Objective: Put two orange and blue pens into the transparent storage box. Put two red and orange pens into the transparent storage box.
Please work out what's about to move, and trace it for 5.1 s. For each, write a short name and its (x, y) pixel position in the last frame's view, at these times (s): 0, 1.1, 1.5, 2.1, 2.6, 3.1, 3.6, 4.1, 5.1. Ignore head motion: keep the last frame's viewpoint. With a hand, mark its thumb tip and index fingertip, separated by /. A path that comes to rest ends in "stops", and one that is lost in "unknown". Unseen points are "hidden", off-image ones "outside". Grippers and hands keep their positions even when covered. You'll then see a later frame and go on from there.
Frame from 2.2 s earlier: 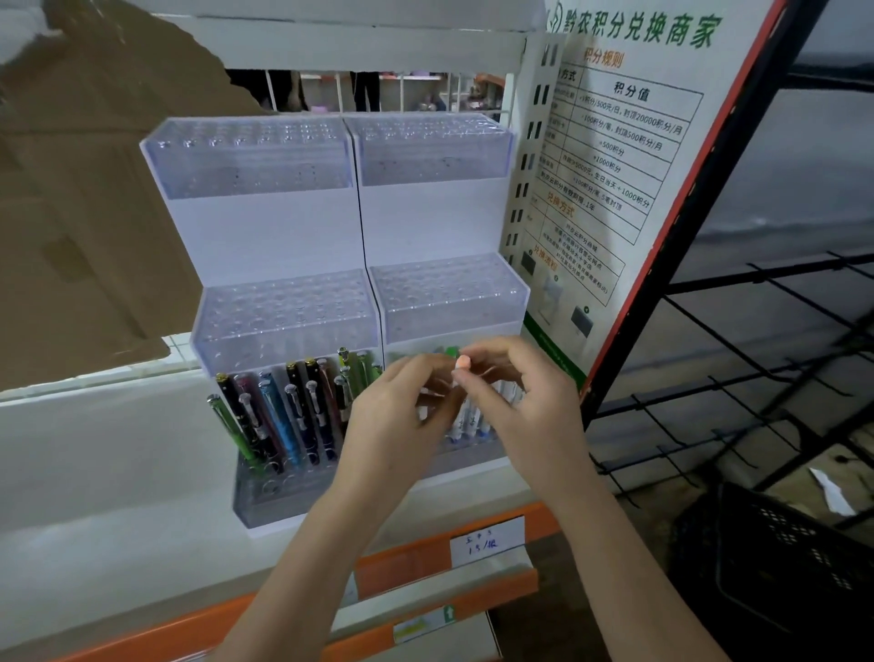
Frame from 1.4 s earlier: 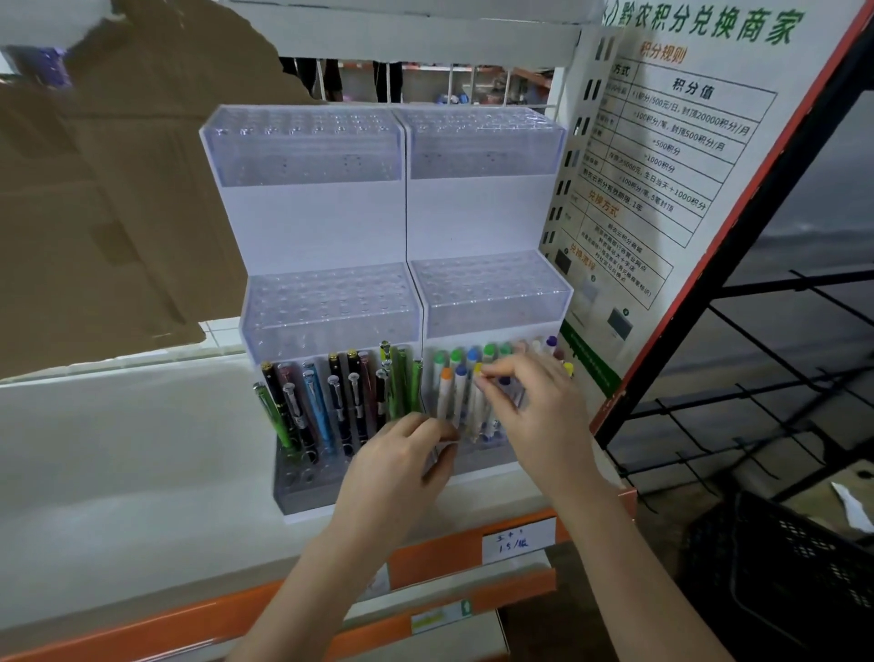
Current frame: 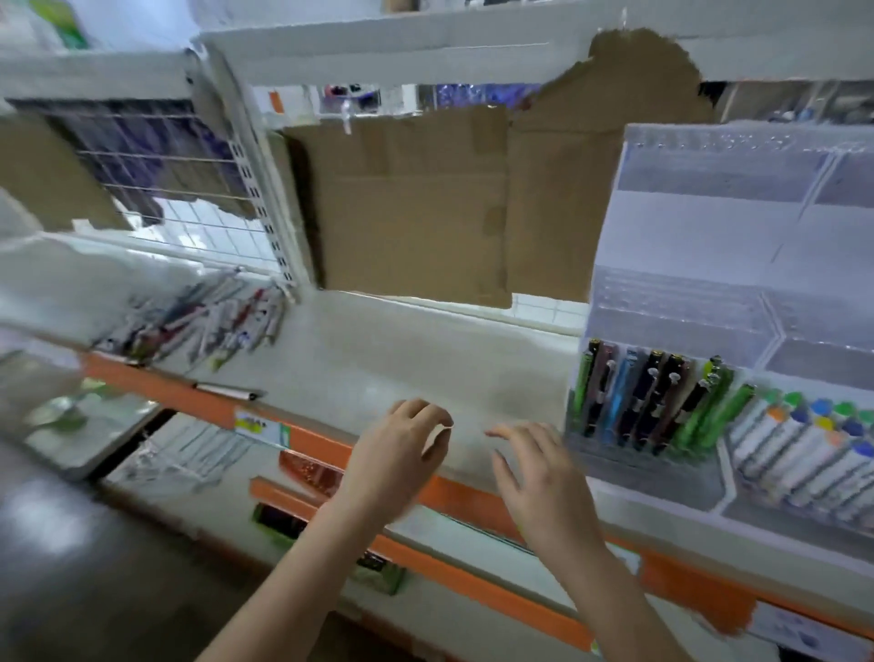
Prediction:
white pen with red cap: hidden (194, 250) (209, 256) (187, 252) (177, 298) (359, 436) (702, 447) outside (835, 423)
white pen with orange cap: hidden (272, 279) (285, 284) (268, 276) (264, 357) (463, 525) (800, 528) outside (814, 439)
left hand: (446, 428)/(450, 420) (225, 277)/(230, 282) (203, 255)/(211, 255) (198, 260)/(205, 258) (244, 307)/(226, 306) (443, 434)/(449, 433) (754, 454)/(788, 449) outside (814, 410)/(830, 407)
right hand: (496, 448)/(488, 434) (278, 282)/(283, 283) (294, 282)/(299, 282) (273, 286)/(274, 279) (271, 366)/(277, 353) (472, 522)/(479, 526) (779, 518)/(825, 508) outside (821, 430)/(819, 393)

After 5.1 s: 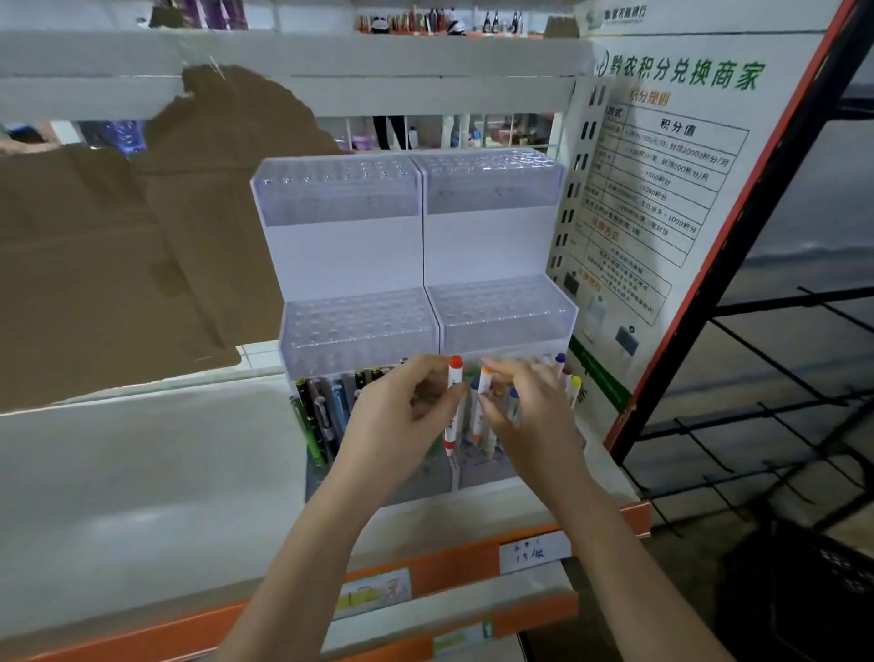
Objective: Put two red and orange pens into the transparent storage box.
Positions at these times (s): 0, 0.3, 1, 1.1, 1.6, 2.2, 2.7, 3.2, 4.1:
white pen with red cap: (452, 404) (443, 400) (442, 391) (443, 390) (460, 394) (467, 392) (454, 407) (447, 413) hidden
white pen with orange cap: (481, 403) (479, 407) (474, 424) (475, 425) (473, 425) (473, 425) hidden hidden hidden
left hand: (462, 385)/(464, 383) (454, 380)/(461, 371) (455, 373)/(463, 363) (455, 373)/(462, 363) (475, 382)/(488, 369) (457, 446)/(467, 420) (448, 466)/(453, 462) (446, 461)/(451, 466) (395, 459)/(396, 459)
right hand: (484, 392)/(478, 362) (489, 374)/(489, 368) (475, 381)/(481, 388) (479, 382)/(485, 390) (493, 365)/(494, 361) (479, 370)/(481, 359) (461, 383)/(472, 381) (459, 390)/(469, 397) (425, 424)/(419, 412)

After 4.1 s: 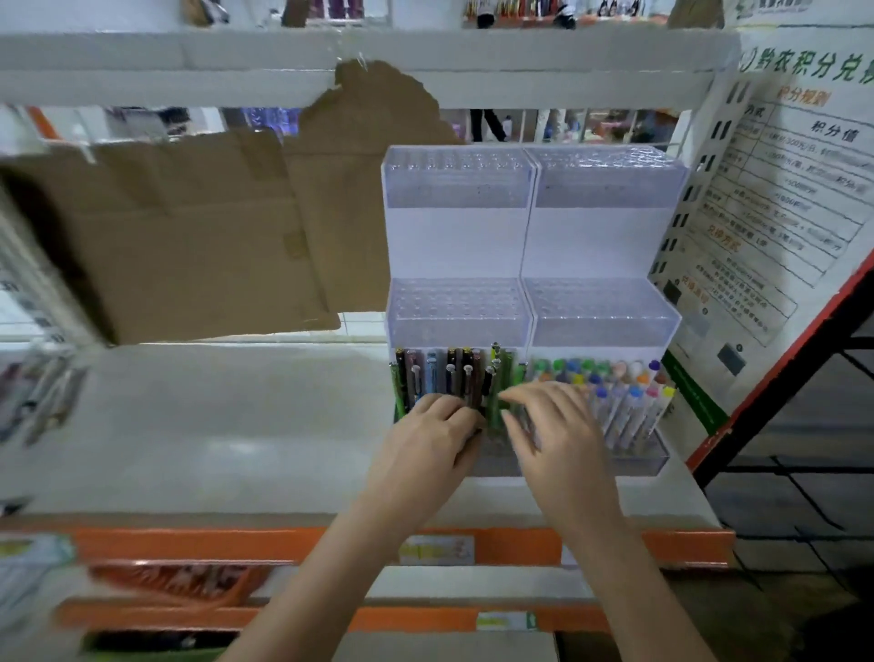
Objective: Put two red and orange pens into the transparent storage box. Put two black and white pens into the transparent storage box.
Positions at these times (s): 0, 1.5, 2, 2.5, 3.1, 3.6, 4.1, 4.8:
white pen with black cap: hidden outside outside outside outside (523, 560) (653, 438) (656, 438)
white pen with white cap: hidden (78, 374) (13, 386) outside outside (588, 621) (730, 449) (683, 414)
left hand: (477, 433)/(475, 434) outside outside outside outside (555, 537)/(573, 529) (670, 409)/(683, 394) (657, 410)/(677, 394)
right hand: (510, 405)/(504, 394) (68, 372)/(75, 363) (10, 358)/(15, 339) outside outside (620, 600)/(643, 569) (746, 432)/(775, 409) (687, 399)/(686, 382)

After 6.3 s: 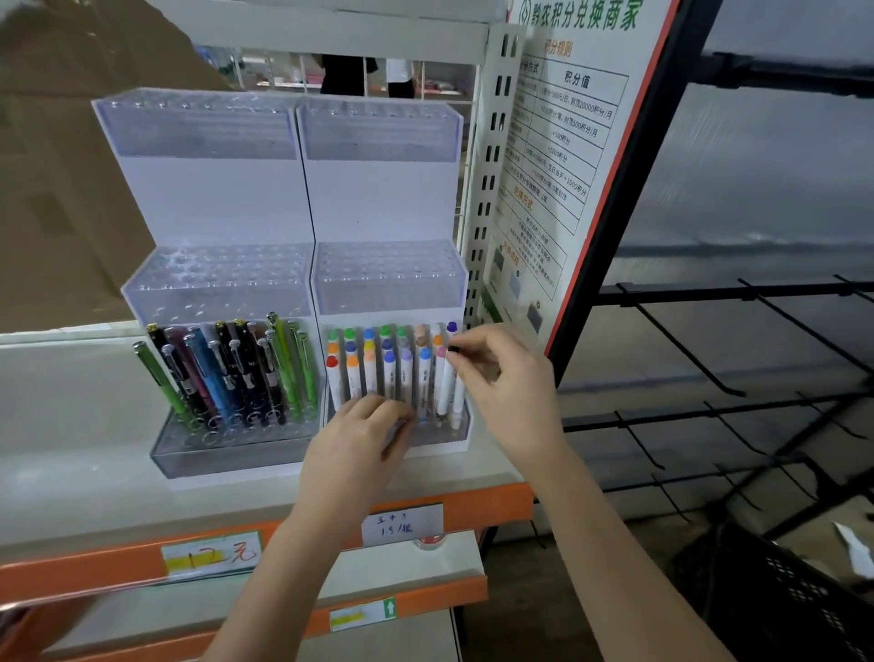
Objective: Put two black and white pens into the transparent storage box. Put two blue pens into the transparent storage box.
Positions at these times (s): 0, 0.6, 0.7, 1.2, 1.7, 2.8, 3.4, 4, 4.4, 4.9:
left hand: (406, 433)/(406, 424) (396, 438)/(398, 427) (377, 432)/(379, 422) (89, 503)/(86, 488) outside outside outside outside outside outside
right hand: (449, 353)/(450, 343) (442, 364)/(443, 354) (433, 353)/(432, 343) (86, 448)/(100, 427) outside outside outside outside outside outside

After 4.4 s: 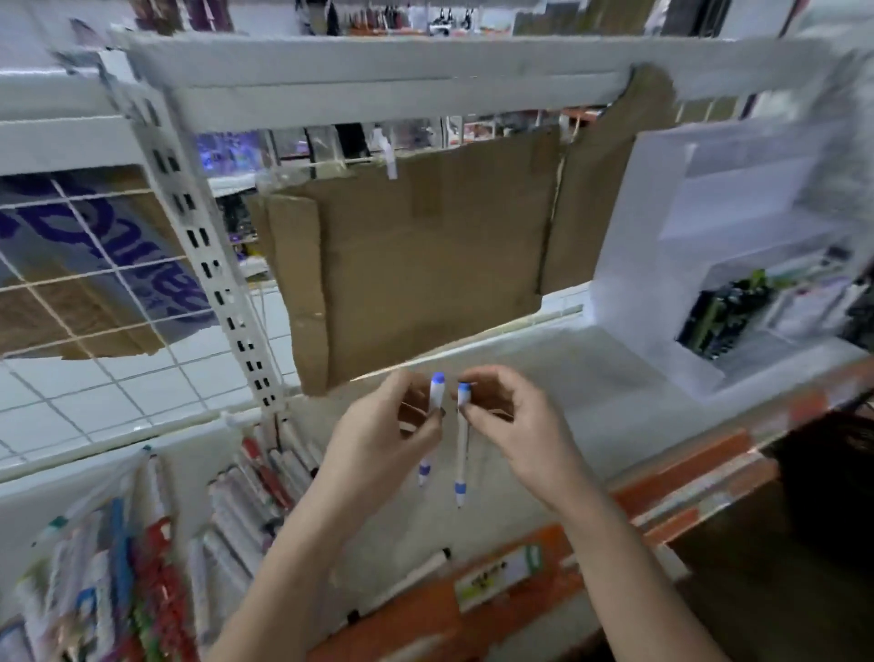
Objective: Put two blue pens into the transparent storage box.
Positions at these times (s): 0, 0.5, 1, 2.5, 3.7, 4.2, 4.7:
white pen with indigo-blue cap: (430, 429) (826, 454) outside outside outside (858, 306) outside
white pen with blue cap: (462, 444) (829, 478) outside (844, 304) outside stops
left hand: (438, 417)/(437, 406) (811, 435)/(824, 427) outside outside (806, 342)/(811, 333) (803, 347)/(808, 339) (806, 348)/(788, 354)
right hand: (456, 403)/(451, 381) (839, 440)/(838, 408) outside (860, 283)/(841, 287) (863, 273)/(858, 271) (846, 285)/(835, 289) (849, 321)/(819, 323)

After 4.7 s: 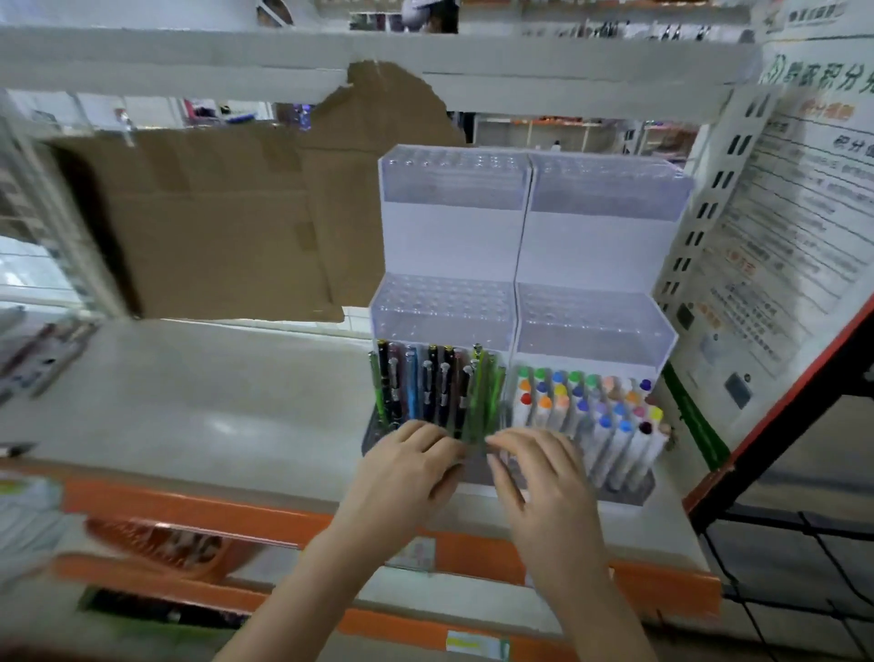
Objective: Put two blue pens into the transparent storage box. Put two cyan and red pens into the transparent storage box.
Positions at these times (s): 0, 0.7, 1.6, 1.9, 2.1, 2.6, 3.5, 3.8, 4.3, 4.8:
white pen with cyan cap: hidden hidden outside outside outside outside (42, 575) (258, 539) (475, 455) (517, 427)
white pen with red cap: hidden hidden hidden hidden (8, 340) outside outside (276, 615) (558, 485) (600, 425)
left hand: (458, 464)/(458, 467) outside outside outside outside outside (6, 589)/(26, 571) (256, 530)/(256, 514) (490, 443)/(478, 432) (529, 415)/(511, 421)
right hand: (496, 451)/(490, 440) (47, 449)/(53, 437) outside (9, 313)/(20, 313) outside/(9, 308) outside (13, 645)/outside (309, 568)/(325, 536) (584, 465)/(601, 441) (611, 407)/(629, 385)

